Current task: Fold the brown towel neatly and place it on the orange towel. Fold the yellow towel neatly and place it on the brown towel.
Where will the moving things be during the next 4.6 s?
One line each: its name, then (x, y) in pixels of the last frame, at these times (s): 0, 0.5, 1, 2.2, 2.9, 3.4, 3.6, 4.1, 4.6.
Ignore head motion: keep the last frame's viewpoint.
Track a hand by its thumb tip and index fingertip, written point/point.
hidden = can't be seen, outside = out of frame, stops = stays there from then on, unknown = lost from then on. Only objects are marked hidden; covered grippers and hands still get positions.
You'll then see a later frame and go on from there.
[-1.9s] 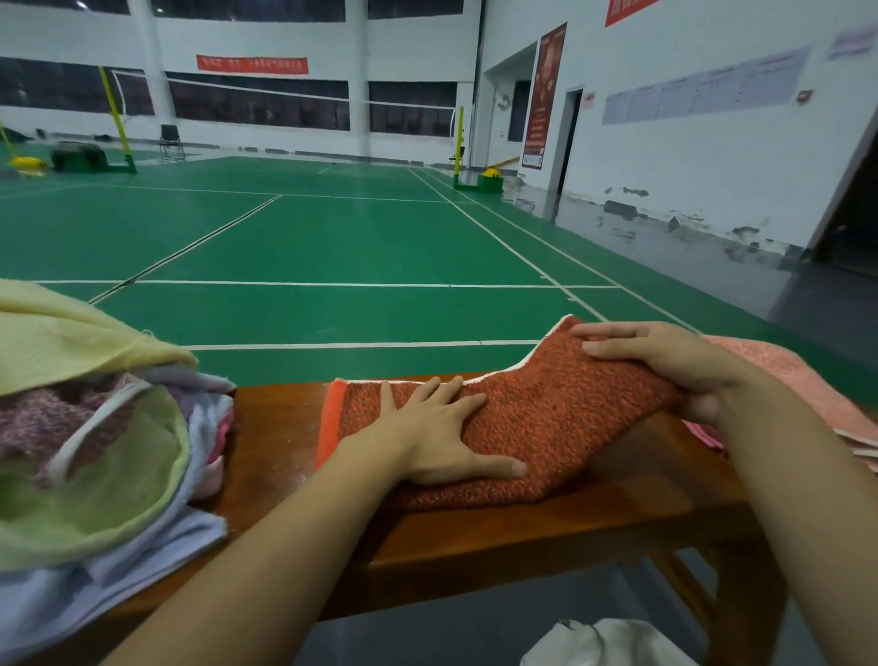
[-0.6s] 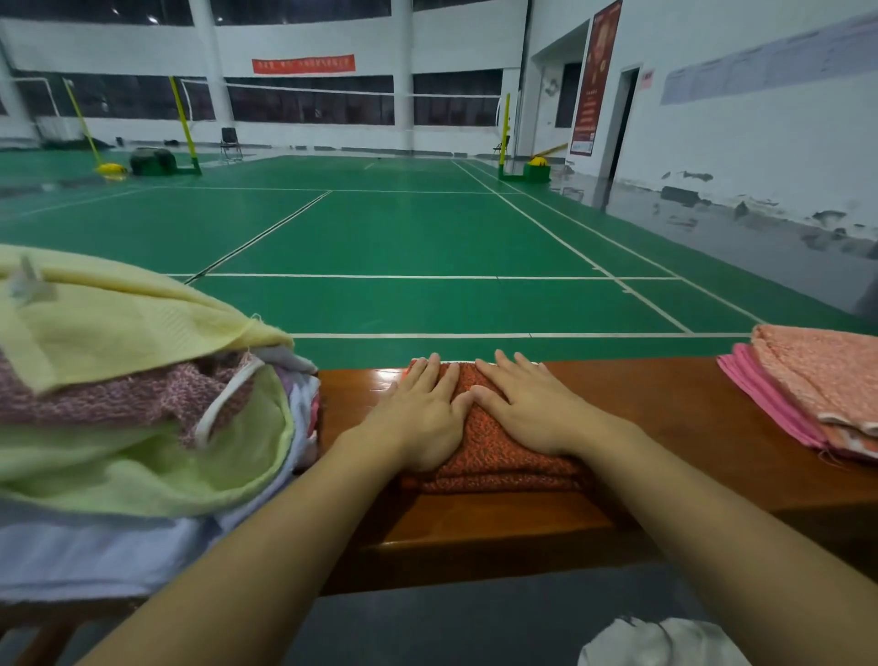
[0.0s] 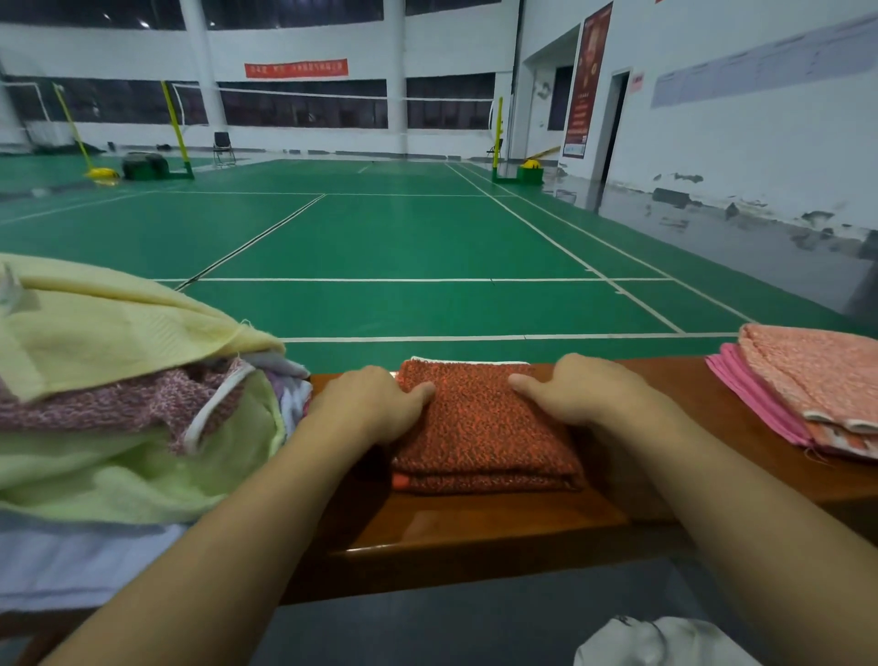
brown towel: (477, 426) (518, 395) outside hidden hidden hidden outside stops
yellow towel: (110, 323) (110, 323) (110, 323) (110, 323) (98, 276) (274, 296) (405, 338) (520, 430) (514, 475)
left hand: (431, 379)/(378, 400) (472, 360)/(443, 359) (787, 295)/(760, 267) (248, 166)/(240, 132) outside (26, 159)/outside (239, 200)/(201, 259) (556, 502)/(503, 534) (476, 417)/(462, 388)
right hand: (507, 375)/(558, 393) (551, 362)/(562, 342) outside/(871, 278) (318, 217)/(325, 188) (75, 237)/(102, 252) (380, 126)/(409, 230) (577, 150)/(567, 263) (579, 386)/(582, 386) (562, 425)/(549, 392)

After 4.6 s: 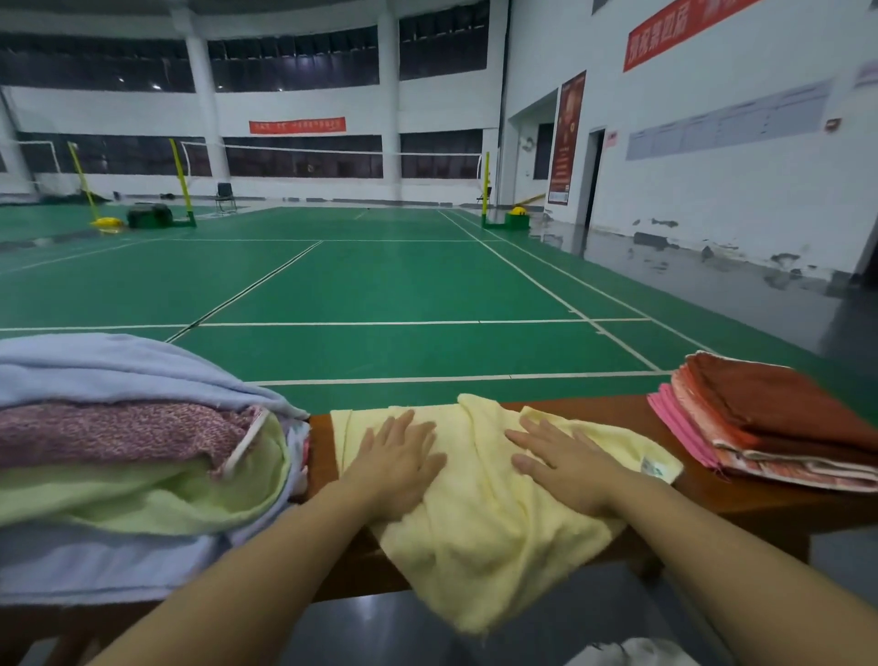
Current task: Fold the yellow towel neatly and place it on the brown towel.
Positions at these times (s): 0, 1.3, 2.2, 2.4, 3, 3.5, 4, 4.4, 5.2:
yellow towel: (483, 501) (501, 483) (484, 489) (487, 486) (490, 487) (511, 490) stops
left hand: (443, 448)/(435, 424) (465, 450)/(427, 426) (460, 445)/(423, 423) (459, 446)/(422, 424) (459, 447)/(423, 424) (470, 448)/(425, 423) (483, 460)/(439, 432) (425, 436)/(426, 408) (425, 435)/(428, 429)
right hand: (514, 454)/(507, 427) (539, 424)/(535, 403) (506, 429)/(509, 420) (583, 392)/(602, 413) (636, 384)/(658, 395) (676, 331)/(694, 361) (525, 432)/(529, 416) (549, 427)/(560, 410) (499, 427)/(498, 417)

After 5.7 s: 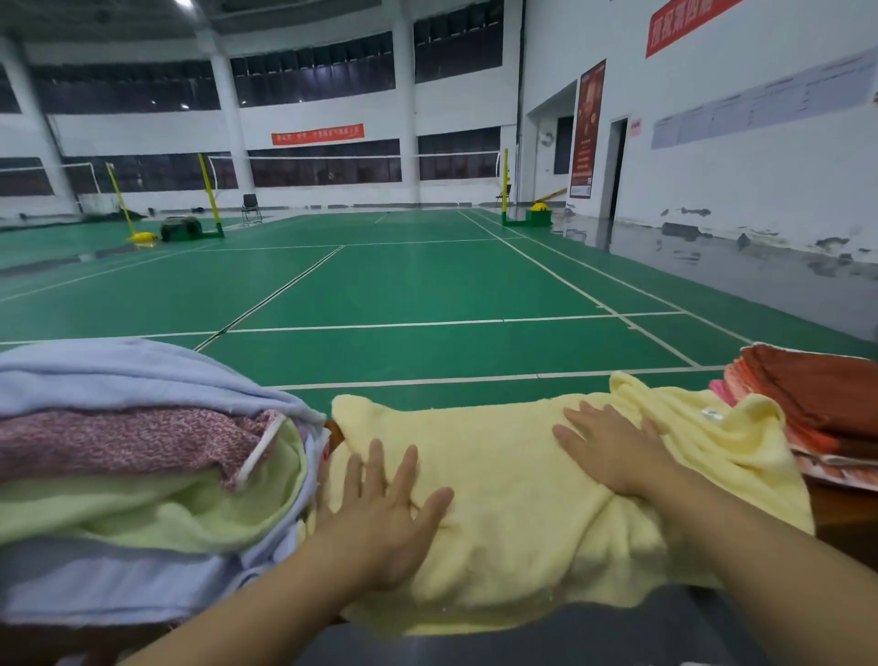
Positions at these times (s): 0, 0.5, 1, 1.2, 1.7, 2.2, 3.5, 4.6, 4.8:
yellow towel: (528, 501) (539, 501) (536, 501) (537, 502) (538, 485) (594, 498) (506, 504) (502, 521) (514, 515)
left hand: (443, 491)/(410, 445) (508, 464)/(482, 432) (494, 461)/(465, 429) (491, 458)/(473, 427) (582, 499)/(554, 444) (633, 456)/(611, 421) (383, 431)/(388, 422) (411, 440)/(389, 424) (421, 440)/(404, 430)
right hand: (557, 424)/(564, 408) (718, 394)/(733, 377) (705, 399)/(729, 397) (671, 376)/(686, 350) (646, 356)/(653, 321) (697, 302)/(691, 280) (440, 513)/(463, 519) (564, 433)/(582, 454) (599, 418)/(626, 423)

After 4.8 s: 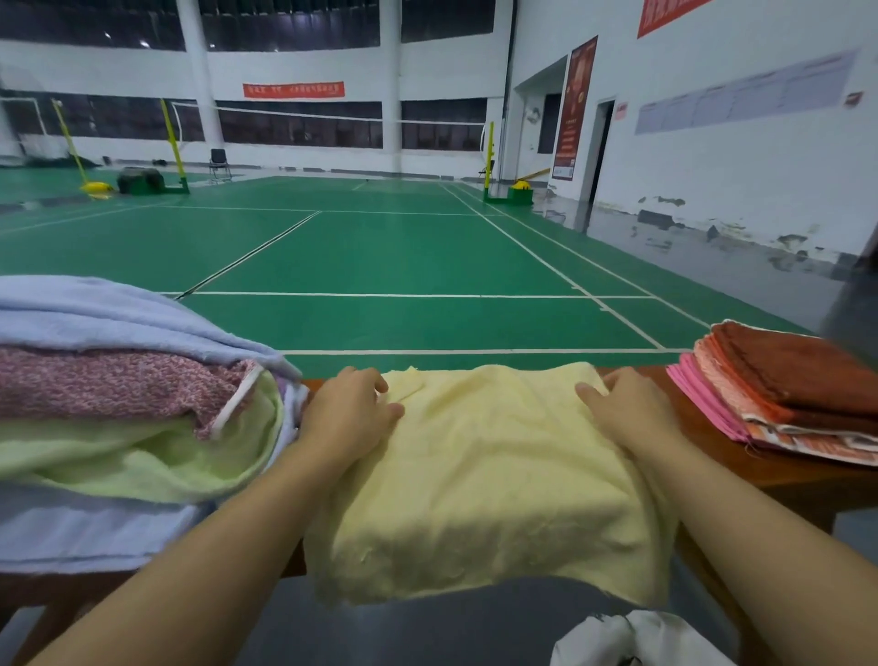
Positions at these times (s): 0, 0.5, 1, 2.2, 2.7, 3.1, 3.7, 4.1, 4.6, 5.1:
yellow towel: (491, 474) (492, 466) (489, 471) (484, 463) (481, 461) (482, 456) (476, 410) (472, 328) (487, 423) (493, 416)
left hand: (403, 400)/(386, 390) (377, 327)/(378, 326) (436, 389)/(430, 376) (377, 432)/(377, 405) (362, 433)/(372, 404) (375, 429)/(373, 408) (365, 352)/(344, 368) (361, 287)/(347, 307) (440, 374)/(429, 375) (491, 437)/(468, 392)
right hand: (578, 384)/(602, 390) (619, 354)/(618, 362) (539, 407)/(551, 410) (590, 420)/(580, 401) (618, 427)/(596, 398) (579, 426)/(570, 408) (589, 351)/(586, 358) (593, 304)/(589, 301) (590, 367)/(629, 402) (582, 375)/(596, 385)

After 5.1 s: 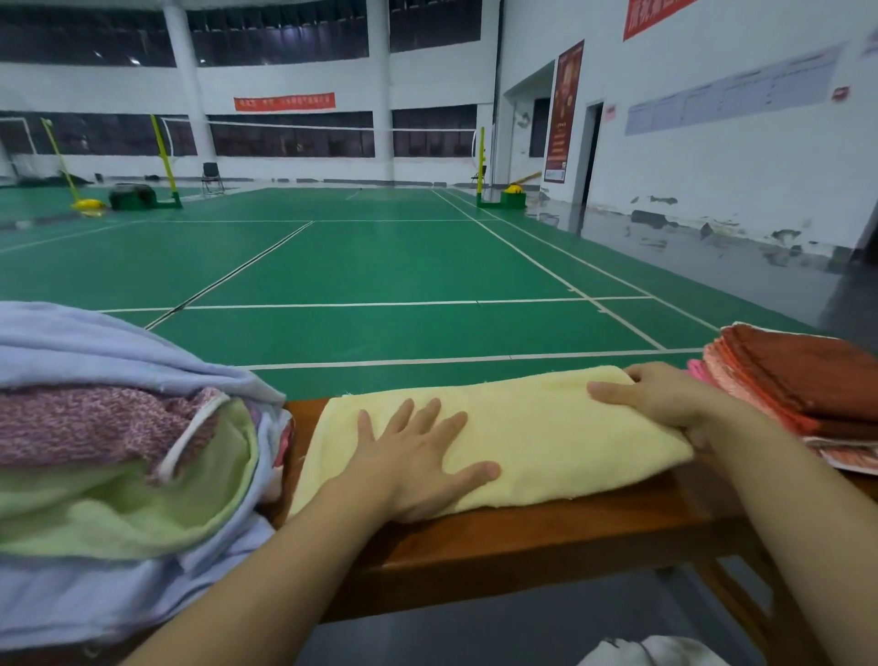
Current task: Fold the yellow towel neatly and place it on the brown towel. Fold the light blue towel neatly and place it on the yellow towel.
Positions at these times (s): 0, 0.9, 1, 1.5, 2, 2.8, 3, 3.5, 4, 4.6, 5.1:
yellow towel: (494, 439) (463, 451) (463, 453) (494, 434) (730, 379) outside outside stops
light blue striped towel: (96, 352) (96, 352) (96, 352) (96, 352) (96, 352) (96, 352) (96, 352) (96, 352) outside outside (350, 269)
left hand: (493, 462)/(466, 410) (378, 379)/(369, 430) (394, 388)/(358, 427) (459, 398)/(441, 406) (522, 362)/(528, 348) (729, 336)/(690, 311) (616, 306)/(589, 274) (153, 226)/(139, 190) outside outside (335, 221)/(317, 234)
right hand: (588, 388)/(603, 398) (489, 330)/(488, 343) (511, 367)/(529, 398) (511, 386)/(536, 391) (604, 348)/(600, 333) (775, 323)/(772, 313) (646, 295)/(642, 271) (250, 265)/(261, 237) (47, 361)/(87, 336) (109, 147)/(176, 170) (489, 183)/(540, 230)

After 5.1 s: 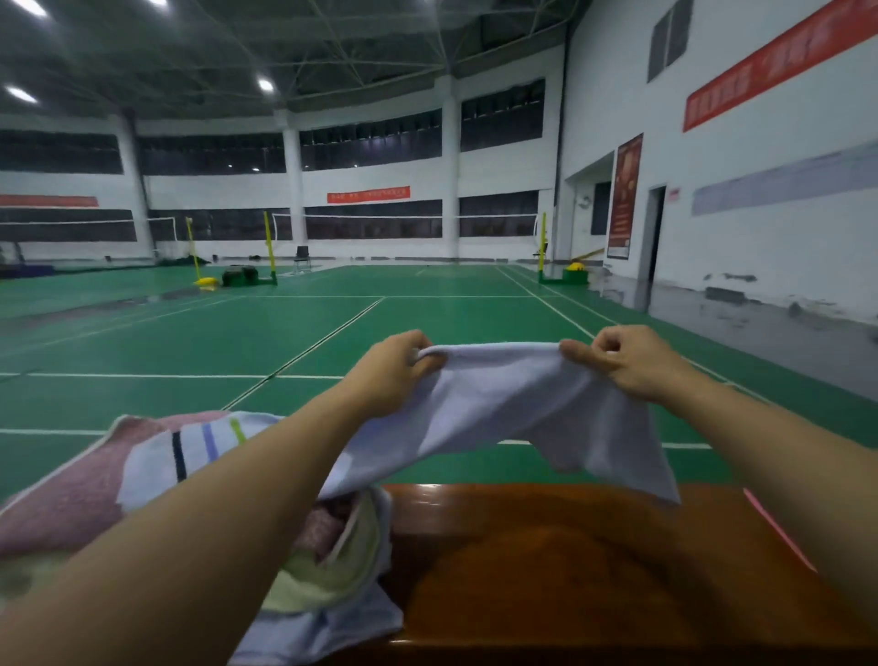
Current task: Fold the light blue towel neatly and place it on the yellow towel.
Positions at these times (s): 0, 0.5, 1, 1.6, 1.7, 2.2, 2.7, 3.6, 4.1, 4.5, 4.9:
light blue striped towel: (460, 405) (488, 567) (463, 577) (449, 561) (450, 559) (468, 534) (477, 496) (563, 414) (597, 584) (603, 572) (591, 568)
left hand: (441, 358)/(428, 367) (456, 485)/(450, 482) (434, 525)/(416, 511) (376, 582)/(387, 558) (369, 593)/(385, 561) (400, 520)/(375, 513) (387, 417)/(354, 432) (459, 366)/(440, 384) (478, 603)/(451, 621) (555, 549)/(542, 514) (575, 574)/(550, 519)
right hand: (557, 339)/(598, 369) (605, 496)/(615, 494) (484, 532)/(486, 527) (500, 499)/(527, 514) (498, 491)/(545, 505) (558, 461)/(597, 482) (584, 446)/(613, 446) (677, 366)/(740, 403) (725, 529)/(784, 572) (736, 538)/(758, 522) (724, 494)/(721, 506)

